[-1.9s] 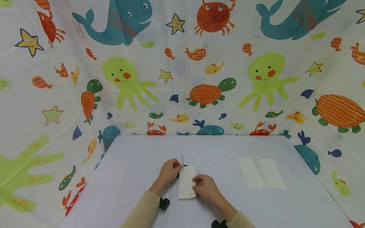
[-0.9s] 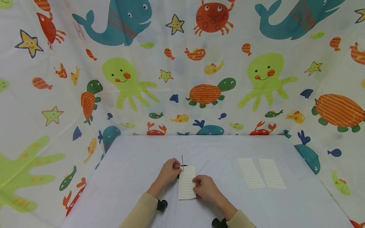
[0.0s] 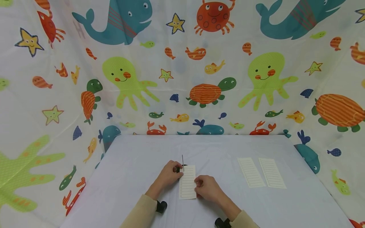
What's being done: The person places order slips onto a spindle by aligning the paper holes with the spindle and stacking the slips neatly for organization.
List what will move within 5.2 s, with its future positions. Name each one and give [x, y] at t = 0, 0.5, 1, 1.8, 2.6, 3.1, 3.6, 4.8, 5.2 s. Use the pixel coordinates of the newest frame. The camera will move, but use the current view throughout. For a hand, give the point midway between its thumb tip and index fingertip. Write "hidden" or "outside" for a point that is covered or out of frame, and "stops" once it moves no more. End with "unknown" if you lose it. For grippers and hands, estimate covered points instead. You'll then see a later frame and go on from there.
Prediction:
right hand: [192, 187] [195, 188] [201, 188] [214, 183] [228, 174] [239, 169] [247, 169] [249, 172] [249, 172]

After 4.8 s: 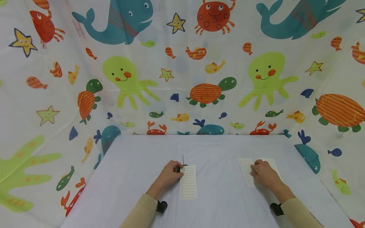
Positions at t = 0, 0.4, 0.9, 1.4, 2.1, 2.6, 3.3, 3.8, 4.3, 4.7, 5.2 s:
lined paper order slip: [249, 172] [248, 173] [247, 174] [248, 173] [245, 171] [239, 170] [228, 171] [221, 171] [218, 171] [215, 170] [210, 166]
right hand: [249, 172] [250, 173] [250, 170] [250, 169] [247, 169] [242, 169] [231, 168] [225, 169] [220, 168] [217, 167] [212, 165]

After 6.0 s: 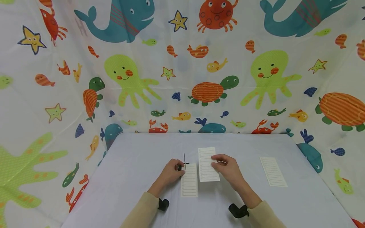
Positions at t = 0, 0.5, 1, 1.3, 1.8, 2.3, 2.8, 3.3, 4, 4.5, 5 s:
lined paper order slip: [208, 165] [205, 162] [201, 161] [200, 161] [196, 160] [193, 161] [189, 162] [190, 163] [189, 163] [189, 164] [190, 168]
left hand: [181, 170] [181, 171] [180, 170] [179, 171] [178, 162] [177, 153] [177, 148] [178, 148] [178, 149] [179, 151] [179, 154]
right hand: [209, 161] [205, 160] [201, 159] [200, 158] [197, 158] [193, 157] [190, 159] [190, 161] [189, 161] [190, 163] [190, 167]

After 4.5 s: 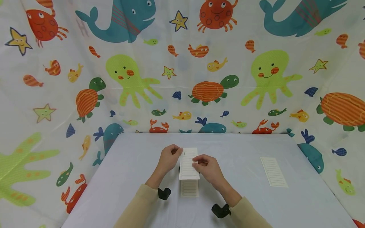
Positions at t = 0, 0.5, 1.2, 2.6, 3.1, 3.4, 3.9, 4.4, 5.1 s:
lined paper order slip: [189, 163] [190, 168] [190, 173] [189, 179] stops
left hand: [179, 151] [179, 154] [179, 159] [180, 164] [180, 165] [180, 164] [181, 169] stops
right hand: [190, 163] [190, 167] [191, 174] [191, 182] [191, 182] [191, 182] [191, 182] [192, 183] [200, 183]

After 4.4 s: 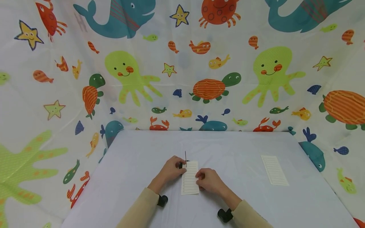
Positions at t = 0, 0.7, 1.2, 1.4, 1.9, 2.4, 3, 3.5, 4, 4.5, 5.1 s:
right hand: [193, 182] [201, 181] [209, 179] [212, 179] [222, 177] [235, 173] [251, 167] [264, 165] [271, 167] [273, 169] [274, 170]

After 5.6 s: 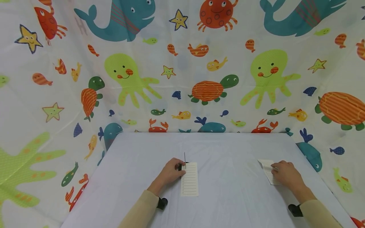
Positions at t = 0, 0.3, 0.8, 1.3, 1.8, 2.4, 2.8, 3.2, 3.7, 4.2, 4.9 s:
lined paper order slip: [270, 172] [269, 172] [270, 174] [264, 173] [255, 171] [245, 173] [236, 172] [230, 172] [224, 172] [220, 171] [213, 169]
right hand: [272, 171] [271, 170] [270, 168] [265, 167] [256, 168] [246, 169] [237, 170] [230, 168] [223, 168] [218, 168] [212, 166]

